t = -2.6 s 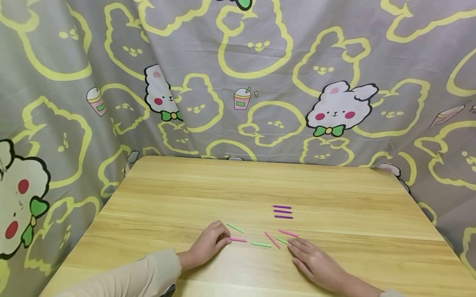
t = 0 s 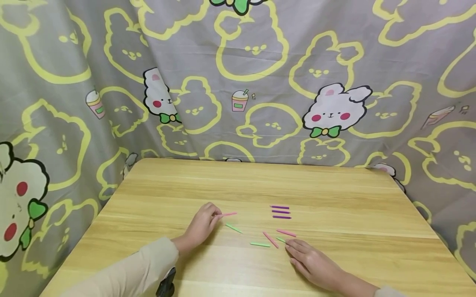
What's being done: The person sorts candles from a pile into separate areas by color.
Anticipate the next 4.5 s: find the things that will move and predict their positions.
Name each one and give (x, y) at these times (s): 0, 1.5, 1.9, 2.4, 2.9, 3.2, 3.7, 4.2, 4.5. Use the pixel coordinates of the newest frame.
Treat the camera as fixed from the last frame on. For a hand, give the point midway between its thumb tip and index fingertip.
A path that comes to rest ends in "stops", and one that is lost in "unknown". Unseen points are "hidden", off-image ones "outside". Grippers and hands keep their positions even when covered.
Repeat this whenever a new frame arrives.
pink candle: (228, 214) (229, 202) stops
left hand: (221, 218) (225, 206) (225, 205) (226, 205) (235, 210) (245, 217) (257, 226) (266, 234) (267, 236)

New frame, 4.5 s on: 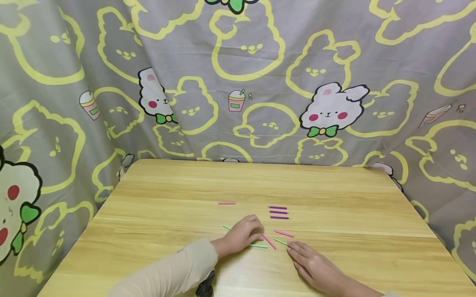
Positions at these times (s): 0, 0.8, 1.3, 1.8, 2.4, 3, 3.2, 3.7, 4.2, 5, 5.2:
pink candle: (269, 241) (269, 241) (268, 240) (263, 237) (258, 230) (243, 220) (239, 219) (230, 210) (224, 209) stops
left hand: (264, 237) (264, 240) (263, 240) (257, 236) (251, 231) (237, 223) (234, 221) (224, 213) stops

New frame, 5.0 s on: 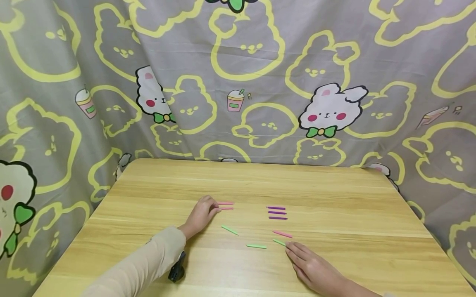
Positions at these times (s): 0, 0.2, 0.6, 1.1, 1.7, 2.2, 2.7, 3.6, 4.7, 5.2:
left hand: (219, 211) (220, 211) (219, 210) (226, 214) (247, 222) (260, 226) (268, 228) (277, 234) stops

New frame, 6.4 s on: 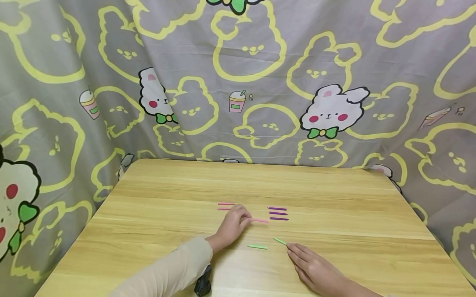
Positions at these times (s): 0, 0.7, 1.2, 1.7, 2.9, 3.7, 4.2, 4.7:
pink candle: (259, 221) (247, 216) (237, 216) (229, 215) stops
left hand: (253, 223) (240, 219) (230, 217) (223, 217) (220, 216) (223, 227) (225, 230) (225, 231)

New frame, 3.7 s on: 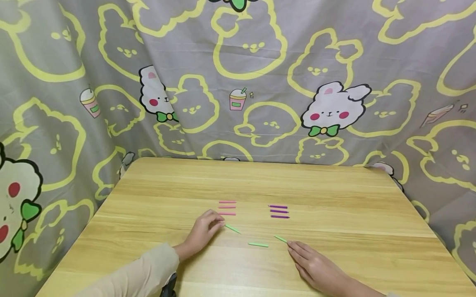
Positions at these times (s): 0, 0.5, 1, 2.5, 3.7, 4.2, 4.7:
green candle: (232, 229) (232, 228) (232, 228) (248, 228) (259, 237) stops
left hand: (224, 225) (226, 228) (225, 229) (241, 230) (253, 238) (251, 237) (247, 233)

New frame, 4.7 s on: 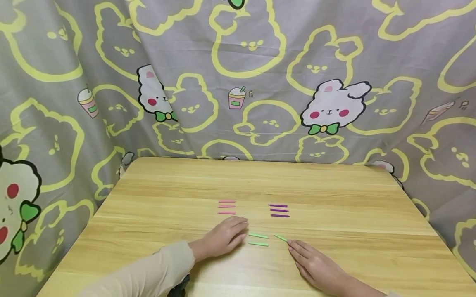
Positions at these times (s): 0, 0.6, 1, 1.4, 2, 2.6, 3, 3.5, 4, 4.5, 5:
green candle: (283, 239) (283, 239) (283, 239) (283, 239) (284, 239) (286, 240) (283, 244) (274, 252) (263, 255) (258, 253) (258, 253)
left hand: (247, 233) (246, 242) (246, 245) unknown
right hand: (291, 257) (291, 256) (292, 247) (292, 247) (293, 248) (293, 248) (291, 251) (281, 258) (269, 261) (265, 259) (265, 259)

